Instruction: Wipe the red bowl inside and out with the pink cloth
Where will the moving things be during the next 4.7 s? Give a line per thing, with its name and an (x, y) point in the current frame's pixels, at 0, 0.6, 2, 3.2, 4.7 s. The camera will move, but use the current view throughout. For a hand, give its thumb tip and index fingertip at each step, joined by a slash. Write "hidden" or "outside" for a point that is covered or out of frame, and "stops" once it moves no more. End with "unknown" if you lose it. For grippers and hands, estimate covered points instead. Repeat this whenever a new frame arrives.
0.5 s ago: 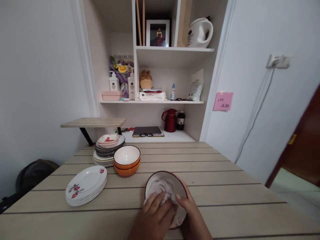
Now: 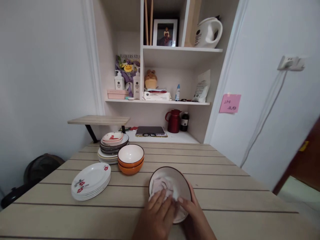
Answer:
red bowl with white interior: (170, 192) (172, 190) (172, 196) (180, 184) (169, 184)
pink cloth: (162, 188) (167, 189) (167, 191) (170, 175) (164, 182)
left hand: (172, 218)/(176, 206) (181, 215)/(186, 200) (184, 223)/(186, 211) (160, 176)/(171, 171) (163, 177)/(160, 168)
right hand: (180, 197)/(180, 176) (181, 194)/(181, 177) (183, 196)/(177, 181) (189, 181)/(177, 175) (162, 220)/(159, 174)

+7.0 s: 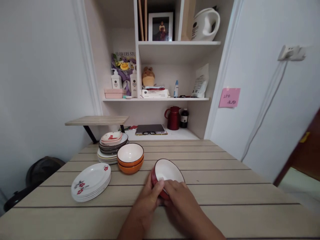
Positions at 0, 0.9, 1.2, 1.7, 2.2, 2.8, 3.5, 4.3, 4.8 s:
pink cloth: hidden (161, 181) (166, 187) (165, 187) (165, 187) (162, 182) (163, 183) (166, 184) (161, 182)
right hand: (170, 202)/(156, 187) (164, 199)/(153, 188) (177, 202)/(161, 197) (166, 201)/(154, 193) (174, 198)/(162, 196) (165, 202)/(156, 191) (169, 199)/(159, 194) (176, 194)/(162, 186) (167, 195)/(156, 186)

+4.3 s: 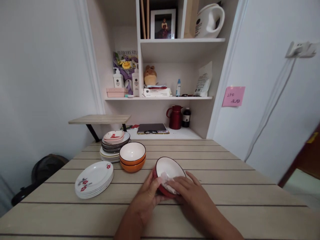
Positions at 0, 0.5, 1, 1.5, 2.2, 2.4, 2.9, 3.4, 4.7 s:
right hand: (178, 193)/(164, 185) (169, 194)/(158, 185) (174, 195)/(165, 189) (168, 197)/(159, 191) (167, 195)/(159, 187) (167, 198)/(160, 190) (171, 193)/(166, 187) (168, 198)/(158, 188) (171, 199)/(163, 192)

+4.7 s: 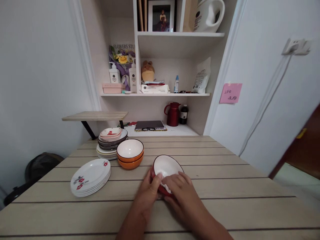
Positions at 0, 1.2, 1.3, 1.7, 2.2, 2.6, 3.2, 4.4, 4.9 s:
right hand: (169, 194)/(161, 188) (174, 189)/(168, 190) (171, 191)/(165, 189) (165, 193)/(161, 188) (167, 191)/(164, 190) (174, 191)/(166, 189) (163, 193)/(157, 187) (180, 191)/(168, 191) (168, 195)/(161, 190)

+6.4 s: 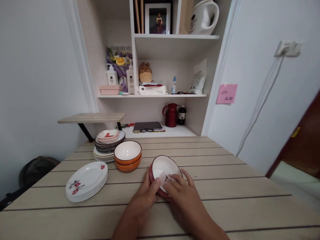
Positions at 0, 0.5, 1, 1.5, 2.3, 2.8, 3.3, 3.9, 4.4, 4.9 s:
pink cloth: (166, 181) (169, 182) (166, 183) (168, 183) (175, 190) (174, 192) (173, 181) (175, 185) (168, 190) (176, 188)
left hand: (161, 177)/(158, 165) (163, 177)/(160, 167) (161, 175)/(158, 164) (163, 177)/(160, 167) (157, 179)/(160, 169) (150, 169)/(152, 165) (171, 186)/(168, 164) (172, 193)/(181, 180) (168, 191)/(173, 185) (177, 198)/(186, 188)
right hand: (168, 191)/(161, 190) (174, 189)/(165, 190) (171, 193)/(161, 189) (172, 192)/(163, 189) (180, 165)/(171, 171) (174, 171)/(167, 177) (181, 167)/(179, 164) (181, 171)/(180, 166) (175, 173)/(175, 166) (179, 173)/(173, 173)

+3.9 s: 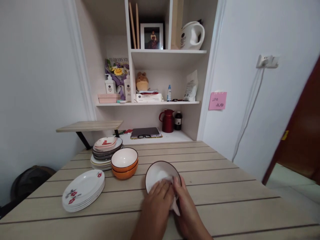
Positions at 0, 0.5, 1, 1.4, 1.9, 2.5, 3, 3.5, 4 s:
pink cloth: (170, 191) (163, 196) (171, 194) (163, 189) (165, 190) (165, 190) (162, 189) (165, 191) (162, 190)
left hand: (167, 199)/(176, 186) (163, 198)/(169, 192) (172, 204)/(180, 194) (166, 198)/(172, 193) (173, 208)/(178, 200) (177, 203)/(179, 195) (165, 204)/(166, 200) (174, 212)/(179, 201) (168, 209)/(172, 200)
right hand: (175, 177)/(175, 172) (170, 179)/(171, 172) (173, 178)/(168, 179) (171, 181)/(171, 176) (173, 180)/(170, 181) (174, 183)/(172, 183) (171, 182)/(170, 174) (175, 183)/(172, 179) (172, 185)/(169, 181)

